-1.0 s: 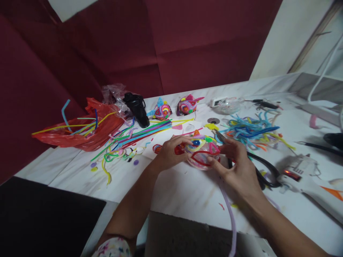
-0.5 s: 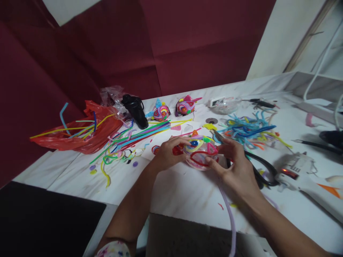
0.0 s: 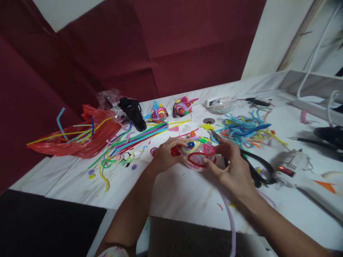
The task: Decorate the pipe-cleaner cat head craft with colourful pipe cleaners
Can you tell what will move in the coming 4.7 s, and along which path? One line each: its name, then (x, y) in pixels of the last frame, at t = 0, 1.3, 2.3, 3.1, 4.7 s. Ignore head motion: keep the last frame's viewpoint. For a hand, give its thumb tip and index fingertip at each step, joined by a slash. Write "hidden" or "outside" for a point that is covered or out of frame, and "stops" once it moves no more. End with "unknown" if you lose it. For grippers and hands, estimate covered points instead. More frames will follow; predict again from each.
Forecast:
colourful pipe-cleaner cat head: (199, 153) (199, 154) (199, 154) (199, 163) (191, 137)
left hand: (191, 159)/(188, 148) (190, 158)/(188, 148) (186, 162)/(184, 151) (177, 161)/(174, 149) (175, 130)/(175, 123)
right hand: (204, 158)/(218, 140) (203, 158)/(218, 141) (202, 162)/(213, 145) (210, 183)/(220, 161) (200, 144)/(204, 135)

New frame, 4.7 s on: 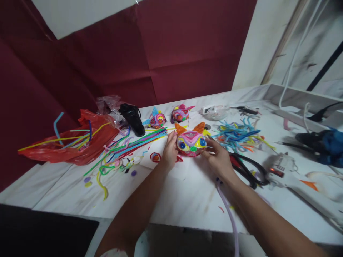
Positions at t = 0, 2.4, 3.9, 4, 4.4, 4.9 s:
colourful pipe-cleaner cat head: (191, 142) (195, 152) stops
left hand: (176, 136)/(175, 129) (166, 137)/(170, 140) (135, 145)/(138, 148) (139, 149)/(141, 153) (161, 155)/(164, 155) (170, 160)/(172, 156)
right hand: (199, 149)/(202, 140) (209, 158)/(208, 143) (221, 151)/(231, 135) unknown

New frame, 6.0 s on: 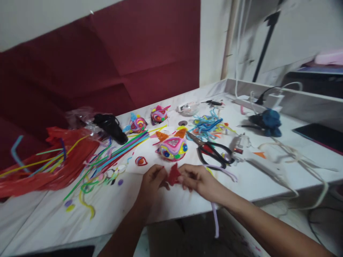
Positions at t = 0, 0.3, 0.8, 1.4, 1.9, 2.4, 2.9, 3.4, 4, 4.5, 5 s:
red pipe cleaner: (174, 175) (181, 171) (187, 169) (202, 172) (222, 177) (225, 182) (224, 193) (220, 177) (216, 174) (213, 179) (210, 177)
left hand: (168, 170)/(165, 177) (175, 171)/(170, 174) (184, 182)/(183, 181) (192, 178)/(194, 183) (200, 169)/(208, 176) (202, 163)/(201, 177) (197, 160)/(196, 172) (192, 162)/(192, 173) (192, 164)/(193, 174) (183, 162)/(184, 171) (196, 176)/(200, 183)
right hand: (175, 180)/(176, 183) (182, 175)/(185, 177) unknown

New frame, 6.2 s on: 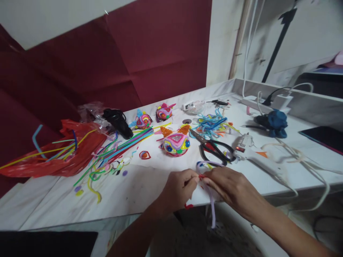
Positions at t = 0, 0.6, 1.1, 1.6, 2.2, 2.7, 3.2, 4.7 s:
red pipe cleaner: (202, 178) (204, 173) (202, 179) (206, 188) (204, 160) (204, 151) (206, 153) (182, 148)
left hand: (198, 180)/(200, 189) (194, 182)/(196, 191) (183, 176)/(187, 182) (183, 183)/(185, 190) (173, 168)/(172, 173) (173, 163)/(171, 168) (166, 161)/(165, 171) (172, 148)/(178, 150)
right hand: (206, 181)/(203, 185) (204, 163)/(210, 175) (200, 178)/(202, 183) (212, 202)/(219, 210) (222, 154)/(221, 153) (230, 142)/(228, 140) (235, 144)/(229, 142) (187, 147)/(183, 150)

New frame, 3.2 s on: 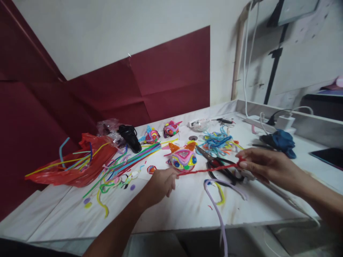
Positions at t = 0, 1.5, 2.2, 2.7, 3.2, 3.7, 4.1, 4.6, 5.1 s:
red pipe cleaner: (213, 169) (190, 163) (184, 150) (186, 157) (186, 153) (187, 158) (187, 160) (196, 165) (195, 168)
left hand: (175, 175)/(174, 186) (181, 163)/(186, 166) (175, 153)/(179, 154) (181, 158)/(181, 162) (181, 158)/(183, 160) (182, 158)/(186, 159) (180, 160)/(185, 162) (185, 163)/(186, 165) (184, 164)/(185, 167)
right hand: (239, 161)/(236, 160) (195, 162)/(191, 166) (191, 149)/(189, 151) (190, 155)/(188, 157) (191, 152)/(189, 155) (191, 157)/(190, 158) (193, 158)/(190, 161) (189, 158)/(192, 164) (187, 163)/(189, 165)

